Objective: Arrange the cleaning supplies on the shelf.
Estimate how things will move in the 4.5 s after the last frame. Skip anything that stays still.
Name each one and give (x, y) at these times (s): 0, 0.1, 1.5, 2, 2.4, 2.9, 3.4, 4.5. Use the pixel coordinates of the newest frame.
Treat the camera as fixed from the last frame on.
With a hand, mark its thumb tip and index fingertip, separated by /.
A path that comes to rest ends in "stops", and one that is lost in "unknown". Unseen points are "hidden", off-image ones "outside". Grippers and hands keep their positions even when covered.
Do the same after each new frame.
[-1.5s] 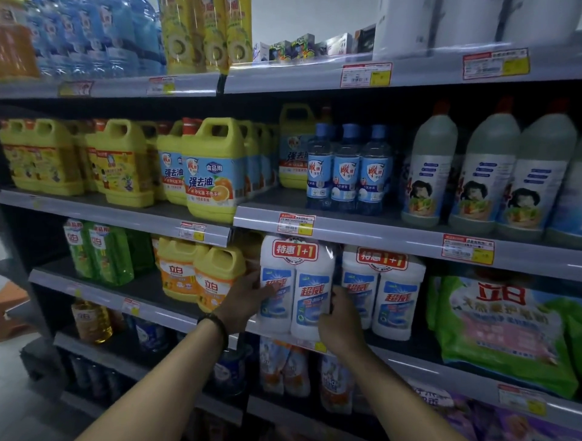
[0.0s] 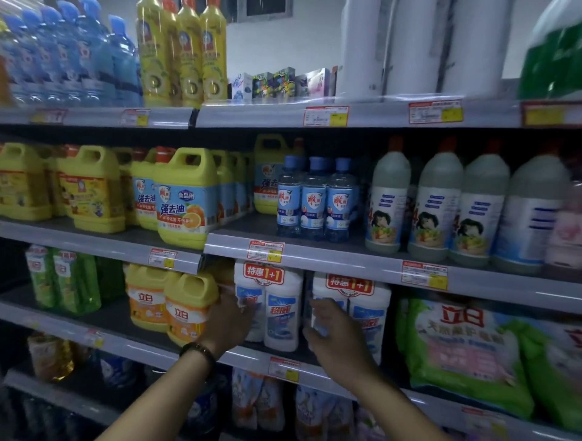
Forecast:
red-capped 84 disinfectant bottle: (436, 205) (436, 205) (436, 205) (438, 202) (434, 202) (422, 201) (426, 203) (431, 202)
left hand: (256, 299)/(252, 301) (271, 295)/(263, 313) (398, 236)/(380, 223) (395, 239)/(376, 217) (393, 238)/(375, 216) (394, 238)/(376, 216) (407, 238)/(381, 217) (399, 242)/(375, 213)
right hand: (305, 323)/(307, 305) (328, 312)/(328, 297) (371, 274)/(393, 227) (436, 186)/(475, 171) (417, 174)/(461, 171) (406, 186)/(437, 186) (420, 191)/(437, 185) (474, 180)/(495, 173)

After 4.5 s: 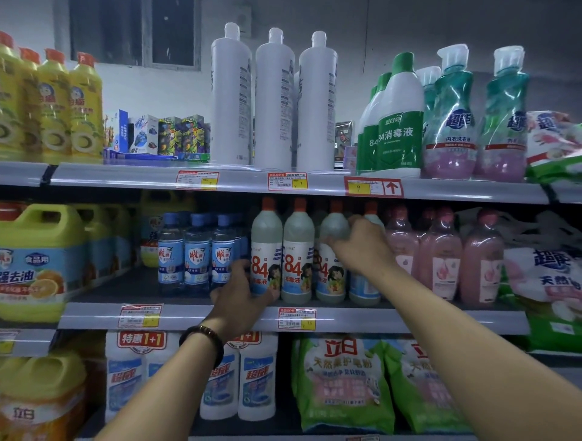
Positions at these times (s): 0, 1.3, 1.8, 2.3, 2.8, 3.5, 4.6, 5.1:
right hand: (325, 233)/(341, 227) (345, 229)/(357, 212) (350, 277)/(380, 264) (347, 285)/(373, 264) (344, 284)/(363, 264) (349, 279)/(368, 263) (348, 284)/(361, 259) (355, 281)/(362, 258)

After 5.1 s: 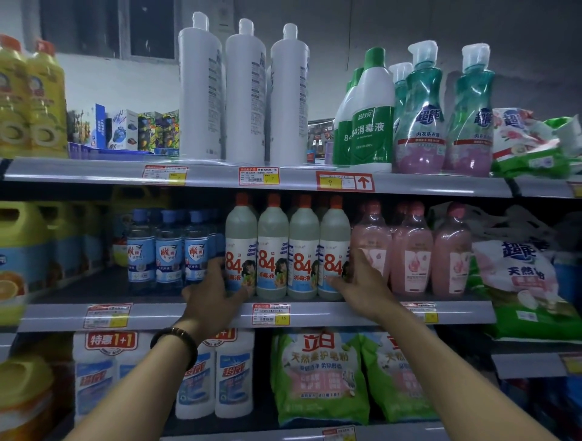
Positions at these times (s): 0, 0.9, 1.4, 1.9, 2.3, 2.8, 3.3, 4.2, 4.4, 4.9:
red-capped 84 disinfectant bottle: (241, 246) (245, 221) hidden hidden hidden hidden hidden hidden hidden hidden
red-capped 84 disinfectant bottle: (334, 248) (332, 226) hidden hidden hidden hidden hidden hidden hidden hidden
left hand: (250, 287)/(233, 261) (318, 243)/(311, 234) (349, 93)/(349, 80) (366, 123)/(353, 113) (366, 142)/(355, 131) (374, 146)/(363, 136) (336, 116)/(355, 97) (281, 56)/(273, 25) (279, 68)/(273, 23) (281, 74)/(286, 12)
right hand: (328, 276)/(336, 252) (321, 242)/(331, 223) (358, 109)/(367, 98) (375, 132)/(391, 119) (369, 148)/(388, 137) (374, 139)/(388, 140) (367, 114)/(372, 95) (275, 31)/(295, 32) (280, 32)/(292, 33) (278, 31)/(285, 29)

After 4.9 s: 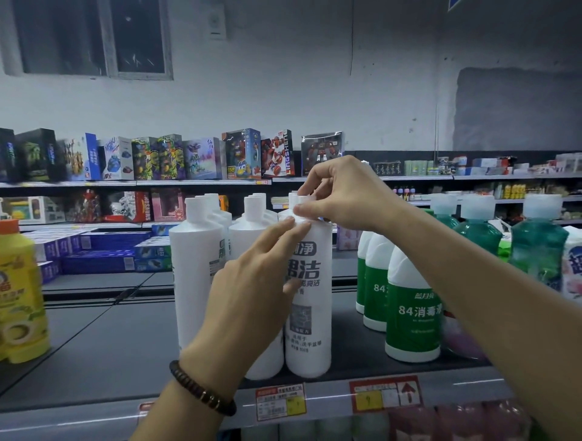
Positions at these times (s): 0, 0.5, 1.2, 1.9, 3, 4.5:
tall white cleaner bottle: (255, 273) (255, 273) (257, 294) (258, 293) (253, 296) (253, 296)
tall white cleaner bottle: (196, 284) (196, 284) (196, 284) (196, 284) (200, 299) (201, 296)
left hand: (302, 275)/(307, 210) (308, 278)/(309, 216) (257, 274)/(237, 219) (248, 274)/(246, 218) (189, 258)/(178, 239) (217, 294)/(189, 259)
right hand: (294, 207)/(303, 199) (297, 209)/(302, 199) (235, 202)/(258, 205) (248, 202)/(246, 199) (170, 208)/(207, 208) (187, 198)/(194, 186)

